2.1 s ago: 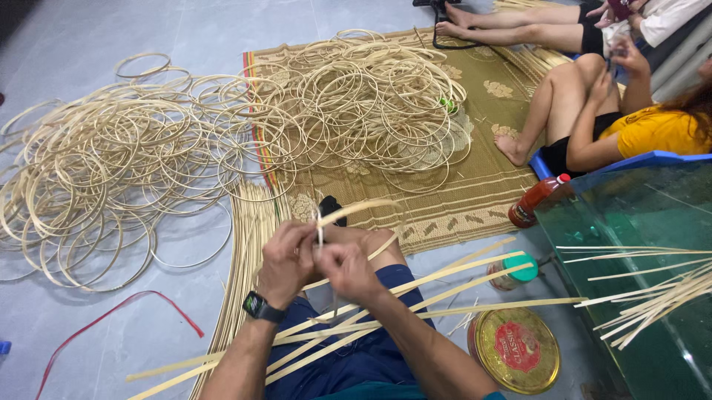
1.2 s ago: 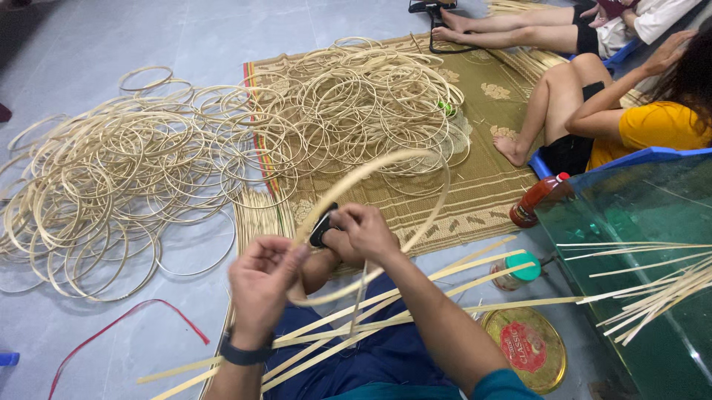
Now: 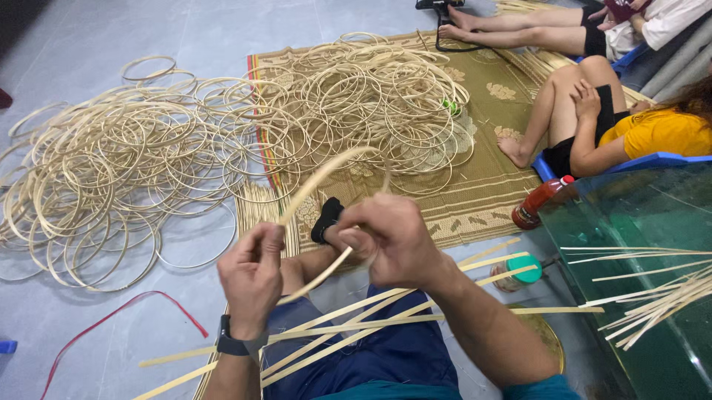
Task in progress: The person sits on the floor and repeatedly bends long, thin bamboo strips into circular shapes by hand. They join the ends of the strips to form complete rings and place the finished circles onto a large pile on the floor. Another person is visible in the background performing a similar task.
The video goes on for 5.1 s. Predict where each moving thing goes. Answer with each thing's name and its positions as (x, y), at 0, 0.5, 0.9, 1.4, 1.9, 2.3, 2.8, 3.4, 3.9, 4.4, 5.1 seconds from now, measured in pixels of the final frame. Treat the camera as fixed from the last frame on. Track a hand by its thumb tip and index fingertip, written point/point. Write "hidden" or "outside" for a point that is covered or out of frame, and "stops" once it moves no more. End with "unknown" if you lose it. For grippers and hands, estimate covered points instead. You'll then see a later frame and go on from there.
bamboo ring: (328, 222) (402, 309) (396, 318) (403, 311) (389, 315) (343, 237) (352, 225) hidden hidden hidden hidden
long flat bamboo strip: (373, 323) (373, 323) (373, 323) (373, 323) (373, 323) (373, 323) (373, 323) (373, 323) (358, 330) (381, 273) (436, 262)
thin bamboo binding strip: (373, 217) (379, 200) (354, 234) (372, 224) (393, 235) (463, 229) (459, 234) (435, 248) (448, 271) (489, 256) (637, 250)
left hand: (277, 228)/(279, 226) (323, 250)/(340, 267) (304, 240)/(318, 284) (319, 253)/(339, 266) (304, 262)/(304, 288) (243, 242)/(257, 261) (248, 241)/(264, 263) (292, 266)/(289, 259) (329, 345)/(330, 332) (308, 301)/(313, 299) (182, 317)/(176, 321)
right hand: (338, 238)/(347, 228) (343, 244)/(338, 231) (329, 269)/(343, 255) (336, 253)/(356, 239) (374, 231)/(395, 237) (453, 211)/(427, 224) (450, 214)/(430, 214) (438, 240)/(425, 250) (421, 252)/(416, 267) (444, 251)/(437, 267) (639, 233)/(671, 230)

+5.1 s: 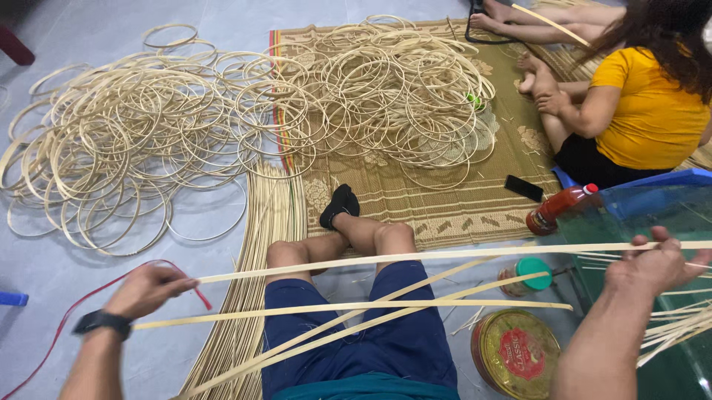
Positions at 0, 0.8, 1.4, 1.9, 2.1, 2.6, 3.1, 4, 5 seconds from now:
long flat bamboo strip: (456, 254) (325, 247) (323, 253) (329, 251) (330, 250) (351, 177) (384, 208) (359, 200) (348, 214)
thin bamboo binding strip: (667, 261) (397, 239) (389, 253) (392, 255) (399, 246) (394, 237) (389, 234) (347, 251) (331, 257)
left hand: (196, 283)/(190, 287) (264, 203)/(275, 197) (341, 229)/(335, 243) (338, 234)/(339, 243) (341, 237)/(340, 247) (330, 223)/(339, 223) (353, 245)/(361, 249) (335, 231)/(342, 234) (344, 261)/(349, 258)
right hand: (672, 244)/(708, 243) (386, 220)/(362, 206) (389, 239)/(353, 230) (391, 240)/(354, 233) (387, 240)/(367, 216) (400, 239)/(400, 243) (375, 227)/(376, 224) (371, 275)/(371, 271) (340, 266)/(339, 253)

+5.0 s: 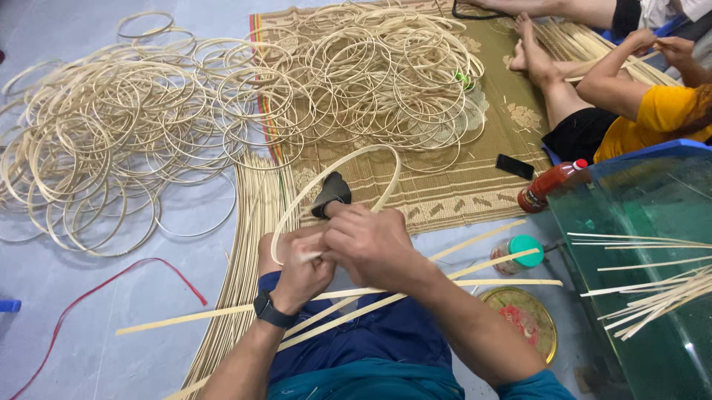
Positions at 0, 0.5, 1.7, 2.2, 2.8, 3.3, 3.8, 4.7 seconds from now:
long flat bamboo strip: (336, 206) (341, 179) (382, 199) (335, 204) (389, 203) (390, 177) (381, 326) (310, 299)
thin bamboo binding strip: (323, 250) (328, 286) (389, 267) (332, 204) (356, 224) (347, 208) (350, 211) (342, 204)
left hand: (337, 253)/(341, 250) (318, 227)/(327, 227) (340, 249)/(350, 248) (340, 248)/(350, 236) (343, 227)/(343, 214) (346, 256)/(340, 250) (351, 249)/(354, 242) (347, 236)/(353, 235)
right hand: (333, 258)/(331, 246) (348, 282)/(346, 283) (375, 241)/(374, 239) (356, 252)/(358, 244) (369, 217)/(361, 215) (338, 231)/(337, 234) (352, 223)/(352, 217) (358, 238)/(359, 235)

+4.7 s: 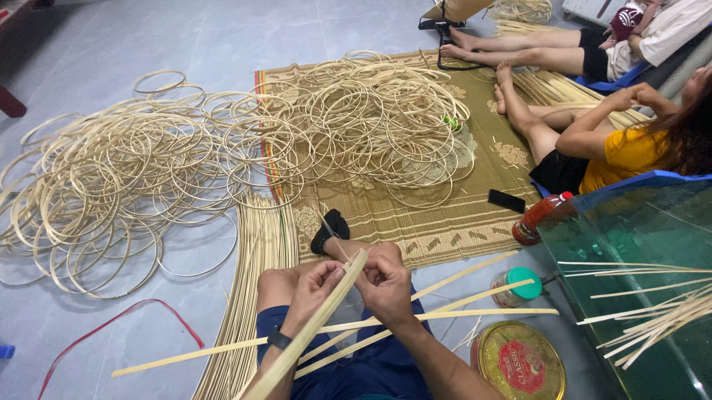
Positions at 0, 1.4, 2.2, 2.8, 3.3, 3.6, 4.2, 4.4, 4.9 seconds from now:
long flat bamboo strip: (306, 333) (282, 337) (220, 331) (265, 272) (281, 216) (362, 211) (486, 343) (446, 327) (402, 308)
thin bamboo binding strip: (336, 239) (304, 256) (337, 271) (381, 243) (412, 223) (396, 219) (379, 221) (406, 222) (396, 243)
left hand: (342, 270)/(348, 268) (349, 270)/(345, 281) (349, 278)/(355, 291) (363, 285)/(364, 308) (332, 255)/(348, 266) (321, 249)/(317, 240) (390, 295)/(389, 297) (370, 286)/(376, 287) (330, 255)/(339, 272)
right hand: (352, 270)/(353, 268) (359, 283)/(362, 284) (366, 278)/(359, 282) (364, 271)/(358, 278) (392, 233)/(388, 235) (378, 224)/(374, 228) (375, 214)/(375, 223) (400, 223)/(396, 233) (400, 271)/(394, 268)

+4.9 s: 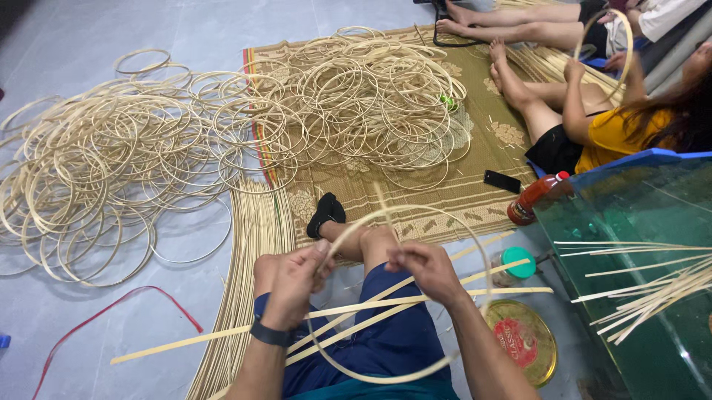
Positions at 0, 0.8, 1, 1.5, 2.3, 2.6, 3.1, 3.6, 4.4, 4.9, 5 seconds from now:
long flat bamboo strip: (398, 293) (385, 307) (387, 308) (330, 202) (316, 192) (320, 195) hidden hidden hidden hidden hidden
long flat bamboo strip: (334, 310) (334, 310) (334, 310) (334, 310) (334, 310) (334, 310) (334, 310) (333, 310) (339, 291) (387, 281) (370, 276)
thin bamboo binding strip: (392, 228) (332, 255) (330, 252) (448, 167) (422, 206) (417, 220) (420, 242) (444, 249) (606, 240) (630, 229) (607, 205)
left hand: (324, 242)/(334, 259) (316, 218)/(326, 269) (308, 217)/(324, 266) (217, 215)/(236, 228) (214, 220)/(230, 234) (219, 221)/(232, 235) (327, 282)/(318, 284) (326, 317)/(324, 314) (248, 316)/(246, 313) (106, 328)/(93, 328) (80, 300)/(60, 301)
right hand: (396, 256)/(390, 253) (329, 259)/(342, 242) (320, 258)/(337, 240) (443, 171)/(418, 179) (420, 204)/(401, 213) (421, 222)/(398, 242) (420, 245)/(411, 260) (432, 245)/(421, 268) (569, 223)/(590, 214) (604, 198)/(642, 193) (566, 178)/(593, 166)

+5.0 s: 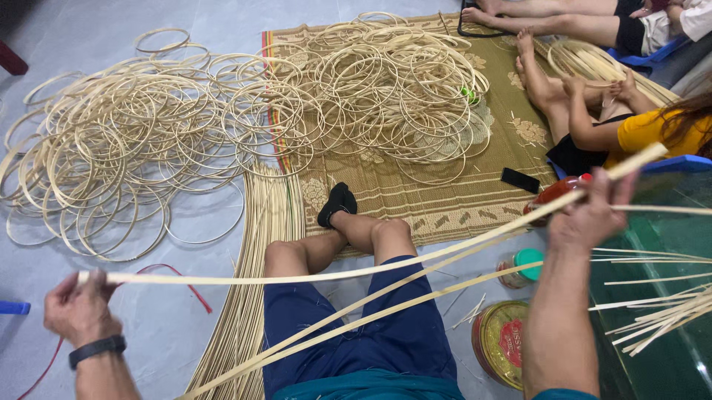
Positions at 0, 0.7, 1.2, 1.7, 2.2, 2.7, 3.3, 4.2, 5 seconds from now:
long flat bamboo strip: (384, 267) (315, 259) (317, 259) (321, 264) (328, 264) (359, 196) (345, 187) (331, 227) (390, 254)
thin bamboo binding strip: (640, 208) (358, 257) (359, 261) (377, 248) (385, 242) (533, 227) (430, 245) (333, 221) (362, 239)
left hand: (102, 272)/(84, 271) (320, 222)/(316, 239) (324, 220)/(323, 239) (333, 237)/(329, 249) (338, 246)/(338, 256) (326, 229)/(339, 236) (326, 235)/(338, 234) (349, 249)/(350, 250) (378, 304)/(381, 315)
right hand: (597, 177)/(628, 165) (362, 237)/(337, 237) (368, 245)/(341, 241) (365, 240)/(358, 226) (367, 246)/(362, 228) (480, 213)/(447, 212) (408, 233)/(389, 229) (366, 255)/(368, 246) (362, 237)/(362, 243)

